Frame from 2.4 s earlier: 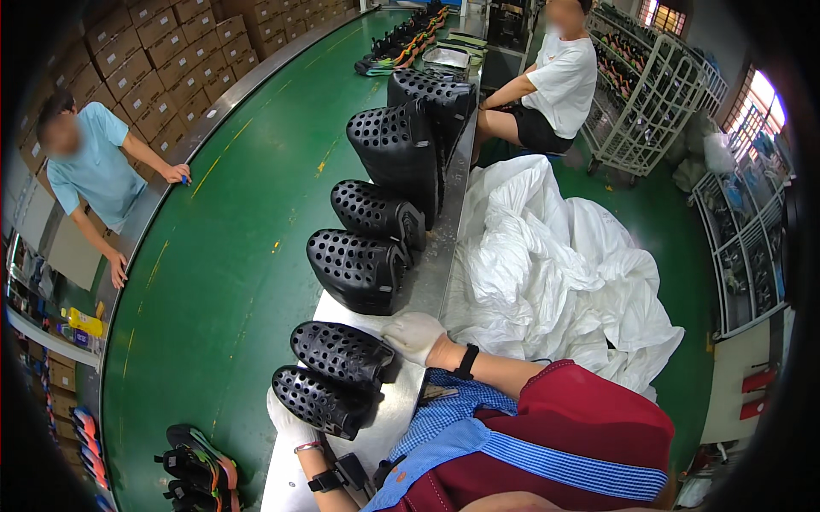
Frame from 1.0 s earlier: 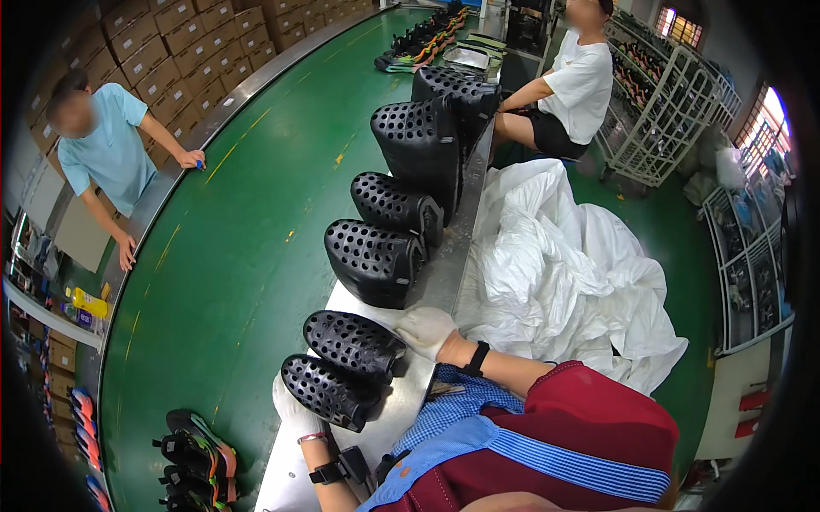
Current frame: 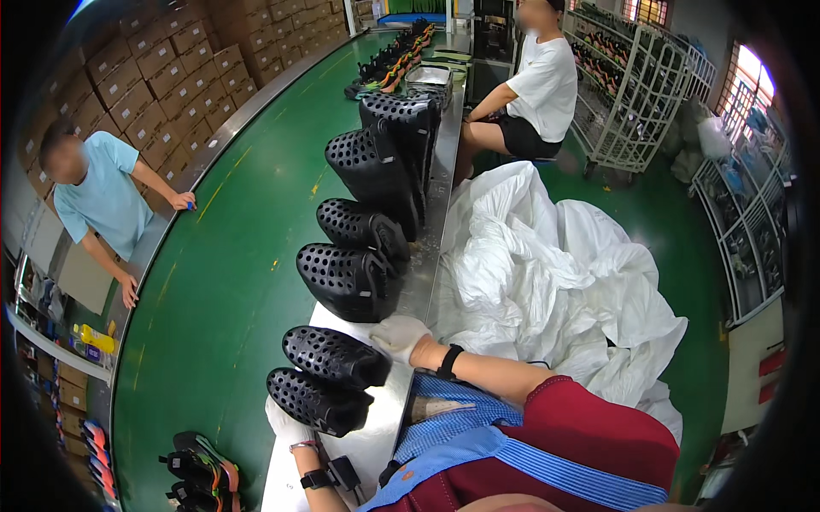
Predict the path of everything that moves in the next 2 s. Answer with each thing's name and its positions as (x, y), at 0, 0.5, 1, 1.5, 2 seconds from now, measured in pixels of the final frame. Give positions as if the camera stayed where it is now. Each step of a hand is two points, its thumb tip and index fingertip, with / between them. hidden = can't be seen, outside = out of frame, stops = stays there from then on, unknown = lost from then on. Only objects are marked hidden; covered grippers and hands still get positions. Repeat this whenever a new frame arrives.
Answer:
left hand: (293, 391)/(292, 386) (261, 403)/(267, 386) (295, 402)/(286, 391) (297, 399)/(287, 390) (293, 395)/(287, 389)

